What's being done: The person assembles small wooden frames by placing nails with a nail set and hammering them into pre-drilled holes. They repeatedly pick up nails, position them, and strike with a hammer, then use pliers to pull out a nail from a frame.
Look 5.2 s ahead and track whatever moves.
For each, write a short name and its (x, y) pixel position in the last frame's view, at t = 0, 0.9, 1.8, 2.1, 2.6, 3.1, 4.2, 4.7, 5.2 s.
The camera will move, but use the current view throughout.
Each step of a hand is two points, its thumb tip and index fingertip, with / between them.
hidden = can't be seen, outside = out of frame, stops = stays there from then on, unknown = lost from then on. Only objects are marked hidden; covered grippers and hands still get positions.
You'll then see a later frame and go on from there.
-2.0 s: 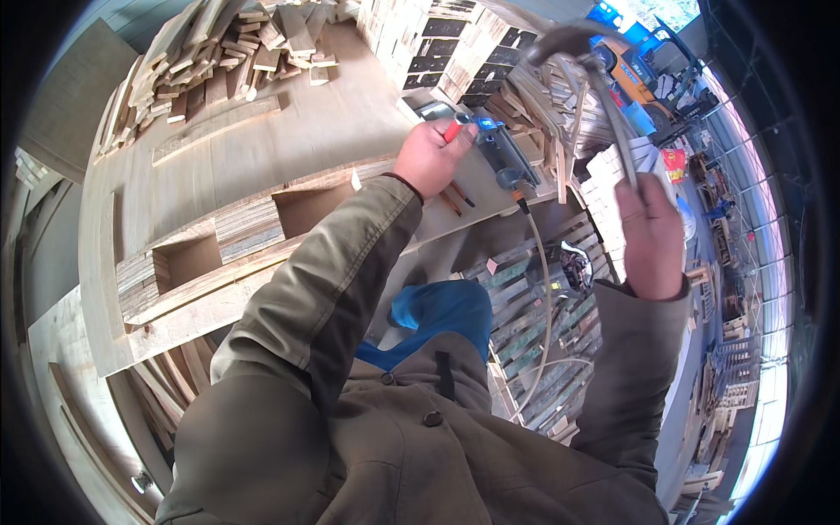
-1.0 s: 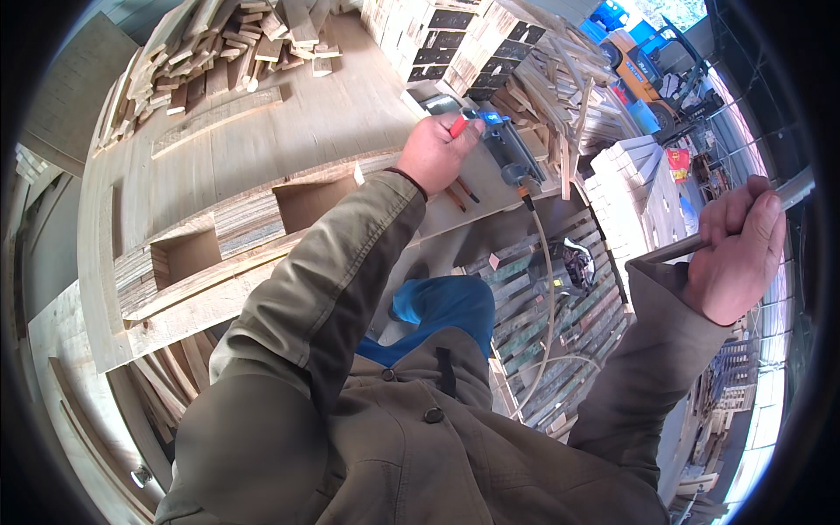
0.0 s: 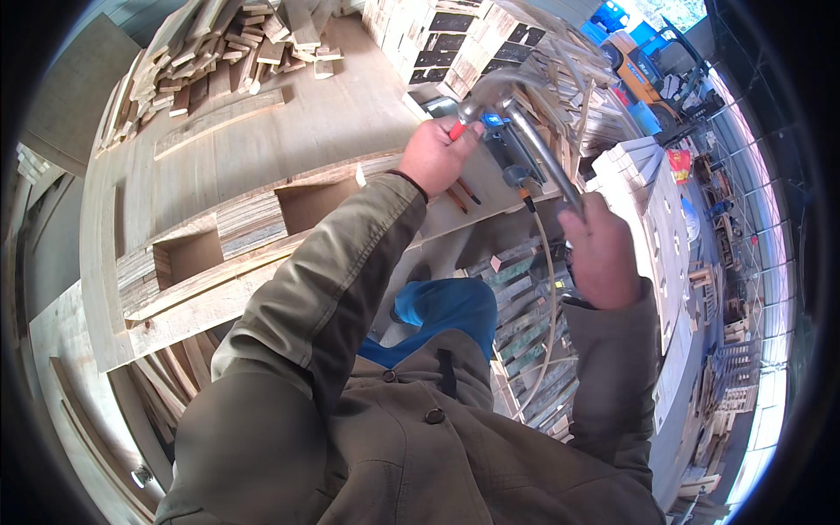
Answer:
steel claw hammer: (545, 157) (561, 159) (650, 144) (625, 131) (565, 151) (772, 236) (479, 260) (450, 267) (448, 268)
red steel chisel: (448, 140) (447, 144) (443, 144) (444, 144) (444, 145) (444, 146) (444, 153) (448, 159) (430, 140)
left hand: (482, 130)/(470, 151) (479, 133)/(466, 155) (475, 133)/(463, 154) (475, 133)/(460, 155) (475, 135)/(463, 156) (475, 134)/(460, 156) (475, 99)/(450, 127) (475, 86)/(449, 117) (448, 58)/(435, 87)
right hand: (566, 213)/(580, 218) (574, 212)/(586, 218) (617, 204)/(619, 216) (607, 199)/(603, 213) (564, 211)/(571, 224) (768, 211)/(749, 202) (477, 299)/(483, 308) (451, 304)/(458, 313) (449, 302)/(454, 310)

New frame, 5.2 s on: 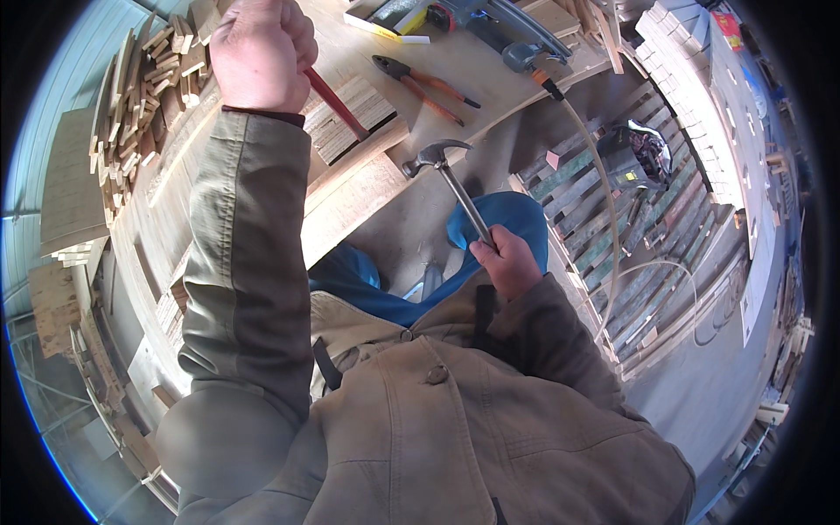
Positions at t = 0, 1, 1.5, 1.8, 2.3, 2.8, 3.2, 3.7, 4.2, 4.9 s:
steel claw hammer: (465, 201) (465, 201) (467, 202) (466, 200) (468, 203) (468, 199) (467, 200) (470, 202) (470, 203) (483, 198)
red steel chisel: (315, 81) (309, 75) (298, 78) (299, 75) (291, 82) (292, 77) (272, 105) (256, 137) (187, 121) (151, 283)
left hand: outside/(270, 20) outside/(263, 14) outside/(248, 29) outside/(246, 15) (234, 4)/(231, 36) (239, 9)/(239, 29) (202, 48)/(203, 78) (183, 72)/(204, 125) (83, 107)/(94, 150) (79, 259)/(100, 290)

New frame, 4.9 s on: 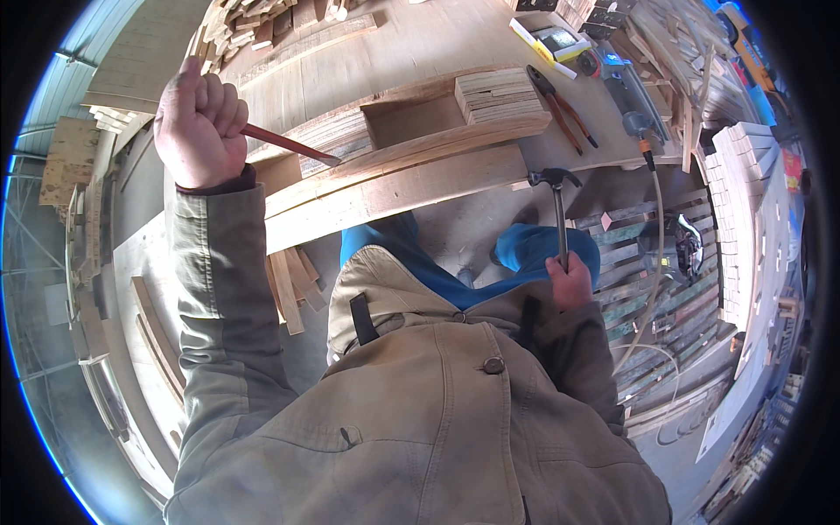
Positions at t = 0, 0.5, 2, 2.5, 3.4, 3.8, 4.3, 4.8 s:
steel claw hammer: (560, 223) (560, 229) (406, 16) outside outside (369, 78) hidden (389, 43)
red steel chisel: (260, 135) (282, 127) (323, 93) (317, 98) (295, 114) (290, 124) (302, 104) (323, 105)
left hand: (190, 61)/(192, 109) (241, 34)/(237, 87) (352, 66)/(353, 98) (343, 74)/(344, 106) (317, 80)/(310, 111) (304, 82)/(306, 110) (327, 73)/(327, 110) (347, 83)/(352, 111)
right hand: (548, 260)/(553, 269) (547, 264)/(554, 271) (486, 121)/(505, 120) (500, 81)/(530, 75) outside (430, 136)/(466, 123) unknown

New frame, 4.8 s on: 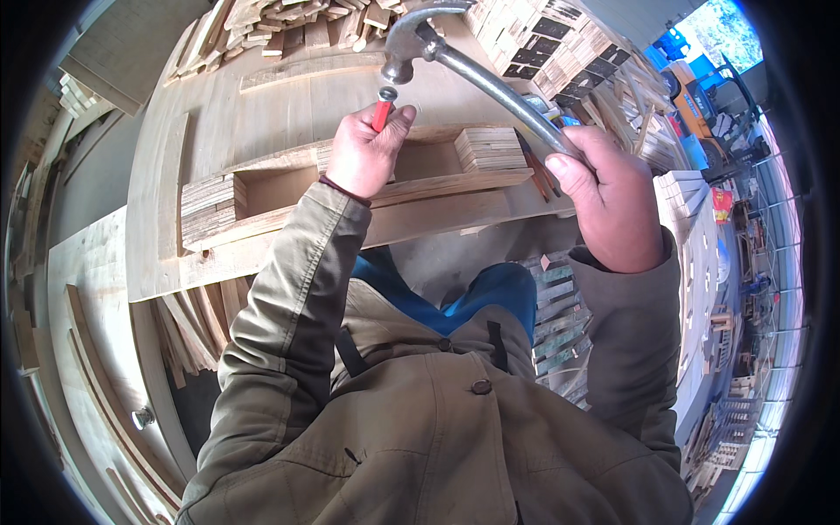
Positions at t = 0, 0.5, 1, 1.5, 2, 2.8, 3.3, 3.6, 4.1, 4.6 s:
steel claw hammer: (505, 98) (492, 105) (637, 80) (482, 121) (511, 107) (523, 234) (515, 254) (518, 265) (486, 291) (482, 292)
red steel chisel: (378, 125) (375, 126) (365, 126) (360, 124) (376, 127) (344, 118) (350, 134) (351, 141) (350, 127) (341, 99)
wooden frame of two slats and three blocks: (354, 168) (354, 168) (354, 168) (354, 168) (354, 168) (354, 168) (357, 162) (358, 160) (356, 151) (350, 126)
left hand: (412, 111)/(402, 138) (411, 113)/(399, 140) (401, 111)/(385, 143) (396, 110)/(382, 141) (410, 117)/(397, 144) (365, 73)/(352, 101) (373, 100)/(362, 135) (373, 114)/(363, 145) (369, 95)/(364, 126) (359, 67)/(353, 97)
right hand: (559, 157)/(560, 141) (539, 170)/(543, 152) (623, 138)/(610, 122) (526, 182)/(531, 165) (536, 177)/(541, 170) (529, 270)/(533, 268) (522, 283)/(525, 281) (524, 296)/(527, 292) (498, 314)/(502, 309) (494, 314)/(499, 312)

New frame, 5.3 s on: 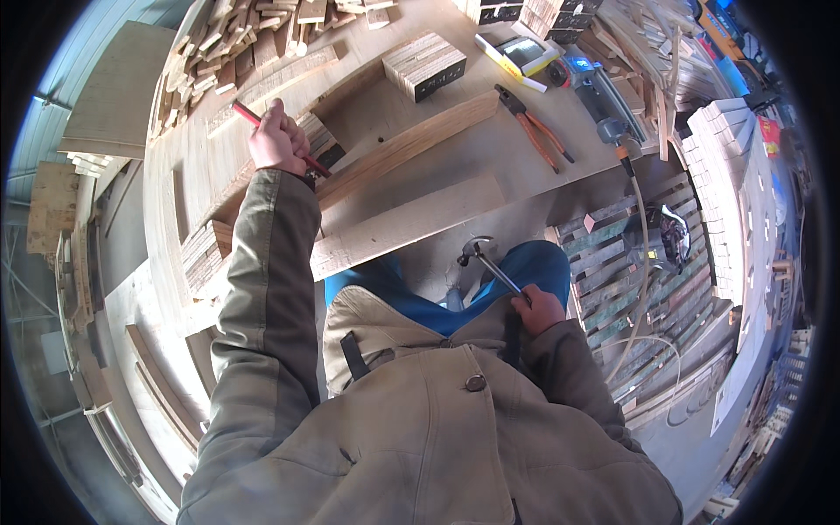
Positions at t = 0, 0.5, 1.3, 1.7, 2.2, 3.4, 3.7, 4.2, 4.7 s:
red steel chisel: (281, 139) (232, 180) (153, 296) (150, 310) (162, 292) (152, 225) (150, 214) (177, 251) (148, 258)
wooden frame of two slats and three blocks: (312, 140) (301, 149) (302, 156) (302, 156) (303, 145) (305, 142) (301, 144) stops
left hand: (274, 100)/(278, 125) (201, 141)/(213, 167) (114, 278)/(135, 296) (118, 285)/(134, 303) (131, 272)/(147, 292) (136, 195)/(145, 217) (124, 178)/(128, 202) (152, 246)/(167, 268) (102, 257)/(119, 276)

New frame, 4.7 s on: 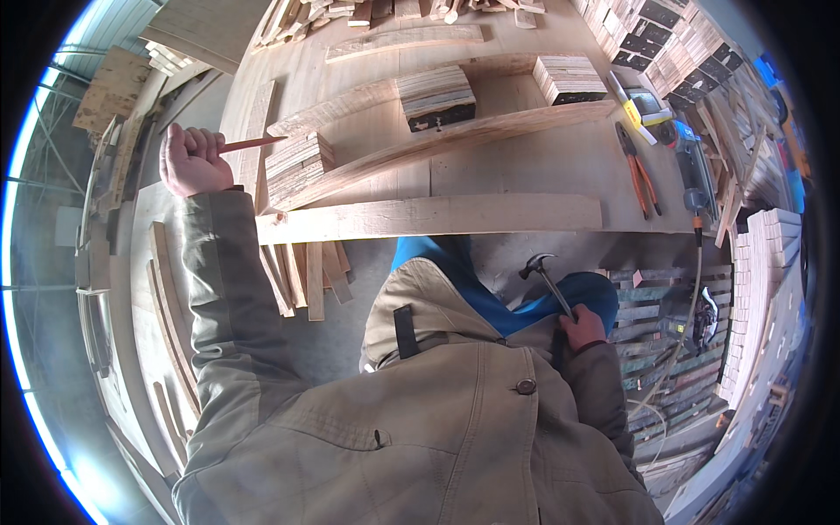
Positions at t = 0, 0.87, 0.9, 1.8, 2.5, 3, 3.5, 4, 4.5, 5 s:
steel claw hammer: (554, 290) (554, 290) (553, 289) (554, 292) (553, 292) (558, 291) (575, 282) (565, 172) outside (324, 63)
red steel chisel: (230, 147) (235, 185) (237, 182) (261, 157) (273, 142) (297, 121) (295, 121) (288, 99) (301, 87) (308, 93)
left hand: (175, 126)/(188, 153) (187, 157)/(198, 189) (190, 154)/(201, 186) (193, 119)/(206, 158) (207, 82)/(221, 120) (268, 38)/(278, 59) (291, 65)/(294, 101) (303, 62)/(308, 94) (320, 60)/(320, 92) (322, 61)/(335, 81)
right hand: (562, 318)/(573, 316) (561, 317)/(571, 314) (561, 317)/(571, 314) (561, 318)/(572, 317) (561, 317)/(571, 317) (564, 318)/(573, 316) (580, 314)/(586, 310) (585, 241)/(588, 200) (490, 49)/outside (428, 106)/(366, 48)

